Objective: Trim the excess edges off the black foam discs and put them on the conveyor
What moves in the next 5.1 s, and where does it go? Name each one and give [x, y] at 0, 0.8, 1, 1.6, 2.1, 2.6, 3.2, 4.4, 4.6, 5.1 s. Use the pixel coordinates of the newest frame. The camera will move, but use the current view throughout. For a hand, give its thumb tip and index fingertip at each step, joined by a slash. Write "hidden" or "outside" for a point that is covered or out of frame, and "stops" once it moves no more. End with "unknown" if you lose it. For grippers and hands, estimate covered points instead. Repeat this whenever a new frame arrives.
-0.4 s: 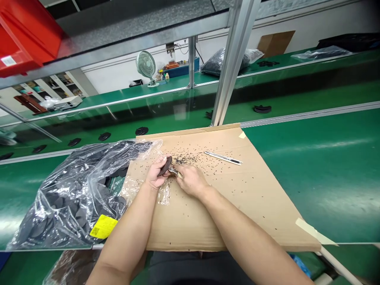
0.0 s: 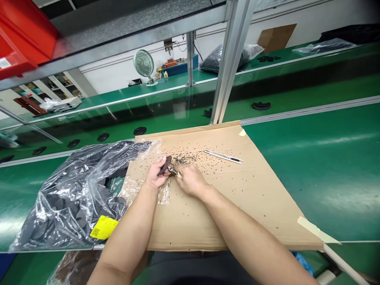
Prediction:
small metal cutting pliers: [175, 171] [167, 158] [130, 172] [158, 167] [186, 161] [192, 168] [195, 159] [189, 164] stops
black foam disc stack: [165, 165] [169, 151] [170, 152] [172, 153] [173, 154] [168, 157] [177, 161] [177, 161] [177, 163] [174, 161]
single dark gray foam disc: hidden hidden hidden hidden [175, 154] [178, 164] [181, 163] hidden hidden hidden
right hand: [179, 175]/[174, 175] [157, 165]/[157, 161] [133, 175]/[132, 175] [120, 170]/[120, 171] [172, 158]/[178, 152] [181, 163]/[182, 162] [185, 160]/[186, 158] [180, 164]/[179, 162] [181, 165]/[177, 164] [183, 162]/[179, 160]

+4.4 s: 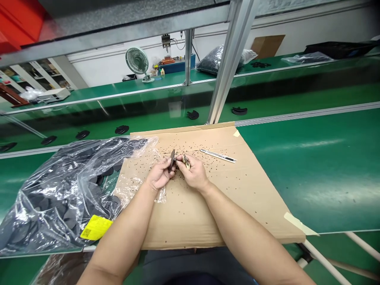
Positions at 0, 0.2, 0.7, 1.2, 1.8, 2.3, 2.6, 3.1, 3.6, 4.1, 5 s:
small metal cutting pliers: [186, 162] [185, 165] [185, 163] [187, 157] [195, 155] [195, 152] [184, 158] [175, 165] [176, 164] [181, 162] [174, 168]
black foam disc stack: [172, 159] [172, 162] [171, 159] [156, 125] [151, 126] stops
black foam disc stack: [193, 115] [193, 115] [193, 115] [193, 115] [197, 110] [174, 141] [162, 162] [153, 162] [155, 162] [155, 158] [157, 163]
left hand: [173, 159]/[174, 157] [172, 159]/[175, 158] [171, 157]/[170, 153] [162, 122]/[158, 114] [189, 117]/[186, 114] [163, 135]/[161, 134] [163, 157]/[160, 152] [160, 156]/[160, 149] [160, 156]/[159, 150] [161, 157]/[157, 149] [159, 156]/[161, 153]
right hand: [177, 162]/[176, 160] [178, 163]/[174, 162] [180, 161]/[177, 158] [181, 154]/[181, 155] [191, 151]/[190, 152] [187, 151]/[190, 147] [178, 159]/[178, 149] [172, 168]/[171, 158] [177, 167]/[170, 161] [177, 163]/[174, 158] [171, 172]/[169, 167]

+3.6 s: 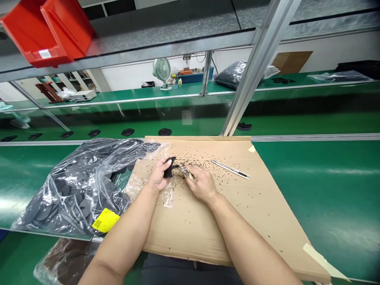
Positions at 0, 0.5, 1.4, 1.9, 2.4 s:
small metal cutting pliers: [187, 172] [192, 170] [185, 176] [182, 178] [181, 178]
black foam disc stack: [169, 167] [170, 163] [170, 168] [175, 171] [175, 172]
left hand: [173, 162]/[172, 155] [173, 162]/[170, 155] [171, 161]/[173, 159] [176, 162]/[176, 162] [177, 162]/[176, 162]
right hand: [187, 174]/[182, 168] [188, 171]/[185, 165] [182, 179]/[179, 173] [181, 181]/[178, 173] [186, 181]/[180, 177]

